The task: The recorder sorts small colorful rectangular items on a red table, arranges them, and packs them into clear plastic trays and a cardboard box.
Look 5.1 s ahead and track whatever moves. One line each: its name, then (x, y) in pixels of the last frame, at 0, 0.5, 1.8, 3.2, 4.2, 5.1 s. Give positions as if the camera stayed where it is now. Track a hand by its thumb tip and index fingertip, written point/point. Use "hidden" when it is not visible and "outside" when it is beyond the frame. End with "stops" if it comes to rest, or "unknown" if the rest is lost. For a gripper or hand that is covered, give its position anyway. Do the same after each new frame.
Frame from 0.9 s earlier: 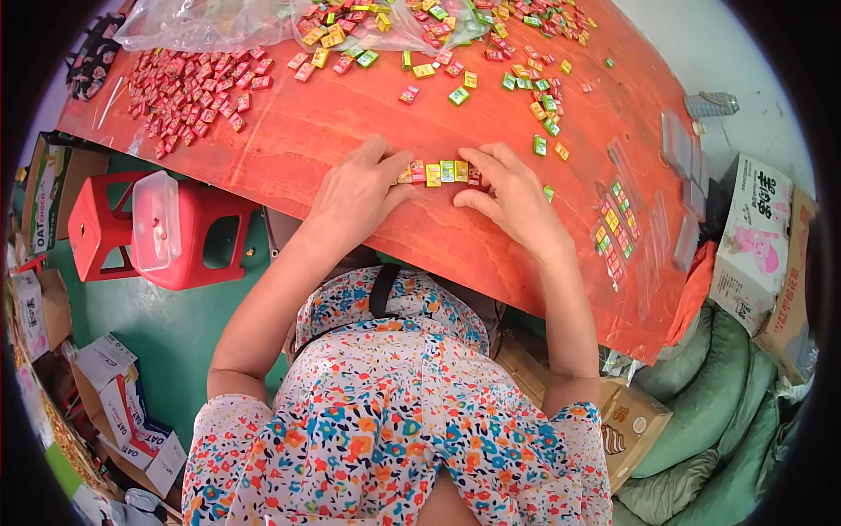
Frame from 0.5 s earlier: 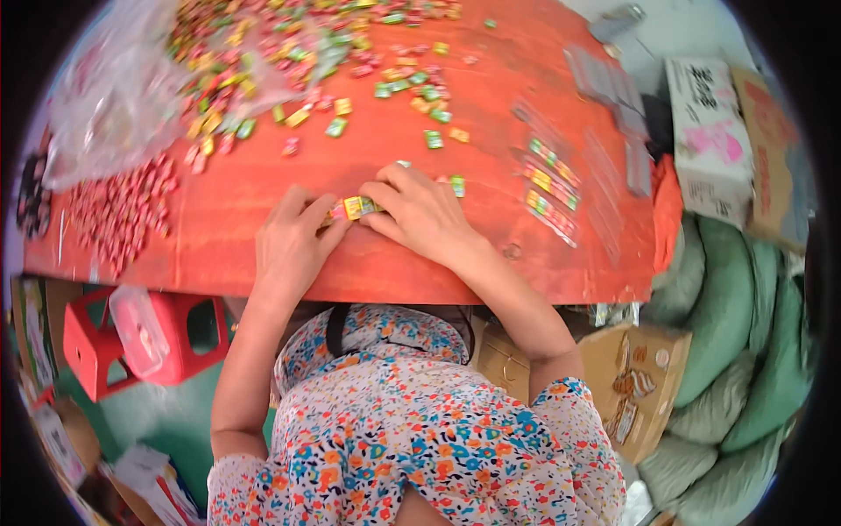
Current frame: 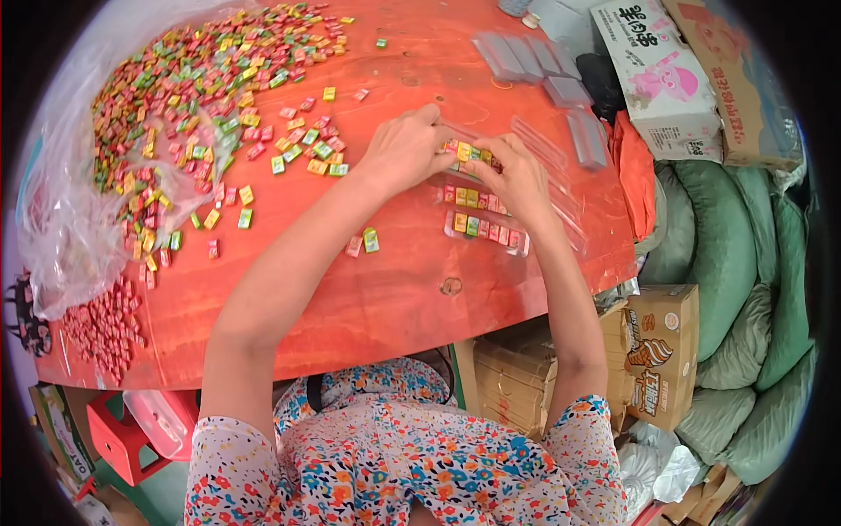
row of colorful wrapped candies: (468, 154) (467, 139) (409, 163) (374, 179) stops
clear plastic candy tray: (486, 231) (486, 231) (446, 262) (429, 283) (392, 246) (402, 260)
clear plastic candy tray: (476, 200) (476, 200) (413, 234) (385, 253) (385, 253) hidden
clear plastic candy tray: (468, 174) (468, 174) (409, 195) (407, 216) stops
clear plastic candy tray: (467, 139) (467, 139) (409, 163) (372, 186) stops
left hand: (448, 158)/(445, 138) (442, 146)/(438, 118) (411, 221)/(391, 154) (382, 287)/(368, 264) (342, 230)/(327, 227) (331, 291)/(325, 286)
right hand: (467, 165)/(476, 147) (476, 152)/(484, 137) (410, 206)/(422, 166) (478, 268)/(491, 248) (455, 239)/(455, 227) (312, 266)/(299, 246)

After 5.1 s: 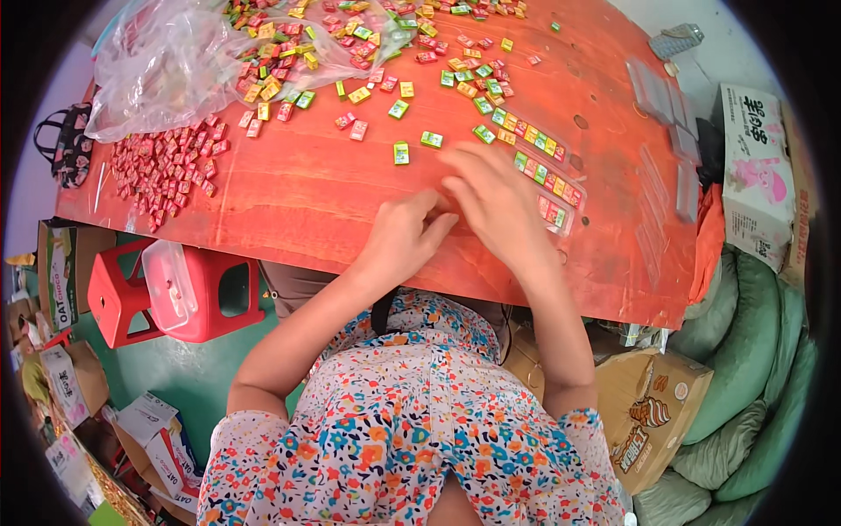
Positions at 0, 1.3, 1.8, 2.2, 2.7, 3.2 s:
clear plastic candy tray: (547, 212) (528, 198) (534, 200) (532, 203) (553, 181) (556, 137)
clear plastic candy tray: hidden (522, 203) (527, 205) (524, 209) (547, 185) (549, 141)
clear plastic candy tray: (548, 179) (548, 179) (548, 179) (548, 179) (546, 187) (549, 145)
green wrapped candy: (401, 154) (557, 215) (560, 218) (558, 221) (582, 201) (584, 159)
left hand: (449, 214)/(442, 208) (483, 183)/(478, 167) (487, 174)/(477, 173) (492, 175)/(474, 181) (521, 158)/(499, 147) (517, 111)/(498, 109)
right hand: (456, 180)/(453, 156) (557, 228)/(562, 218) (575, 223)/(585, 210) (557, 220)/(566, 209) (577, 200)/(586, 193) (577, 153)/(580, 150)

